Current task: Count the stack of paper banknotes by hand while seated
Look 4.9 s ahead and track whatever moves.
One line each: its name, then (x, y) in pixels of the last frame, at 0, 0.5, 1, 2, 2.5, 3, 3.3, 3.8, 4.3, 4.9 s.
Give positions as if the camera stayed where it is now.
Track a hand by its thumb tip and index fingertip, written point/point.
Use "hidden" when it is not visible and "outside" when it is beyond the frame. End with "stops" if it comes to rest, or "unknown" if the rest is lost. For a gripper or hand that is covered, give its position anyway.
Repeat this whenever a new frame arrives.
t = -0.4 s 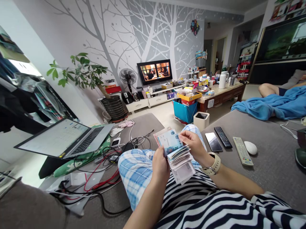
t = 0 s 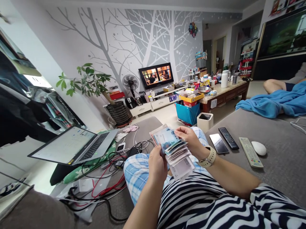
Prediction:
stack of paper banknotes: (173, 150) (173, 151) (175, 155) (173, 154) (174, 156) (178, 153) (176, 154) (175, 154) (174, 156) (176, 157)
left hand: (163, 143)/(165, 142) (162, 144)/(164, 143) (165, 147)/(167, 144) (162, 147)/(164, 146) (163, 148)/(165, 146) (169, 147)/(172, 144) (167, 148)/(170, 144) (166, 148)/(169, 145) (165, 147)/(169, 147) (169, 150)/(170, 149)
right hand: (173, 131)/(176, 136) (177, 132)/(179, 139) (175, 139)/(179, 139) (175, 141)/(179, 144) (176, 140)/(179, 144) (178, 137)/(182, 141) (176, 139)/(180, 142) (177, 139)/(180, 143) (176, 142)/(179, 146) (177, 142)/(182, 145)

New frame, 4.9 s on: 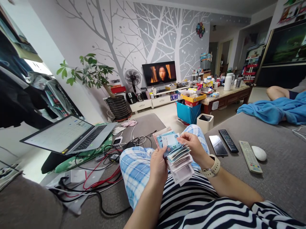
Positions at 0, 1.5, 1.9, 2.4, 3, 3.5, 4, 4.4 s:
left hand: (168, 146)/(169, 145) (163, 143)/(166, 143) (163, 144)/(166, 144) (168, 145)/(168, 142) (164, 145)/(166, 144) stops

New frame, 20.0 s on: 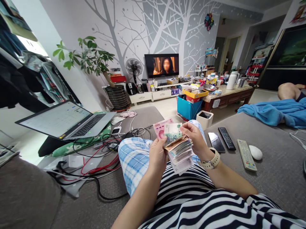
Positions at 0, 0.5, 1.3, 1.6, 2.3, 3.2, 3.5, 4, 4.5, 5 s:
left hand: (168, 136)/(169, 134) (163, 135)/(166, 135) (166, 136)/(170, 140) (163, 136)/(168, 138) (163, 136)/(167, 139) (169, 137)/(170, 135) (164, 136)/(165, 139) (162, 137)/(165, 138) (162, 137)/(167, 139) (162, 136)/(166, 135)

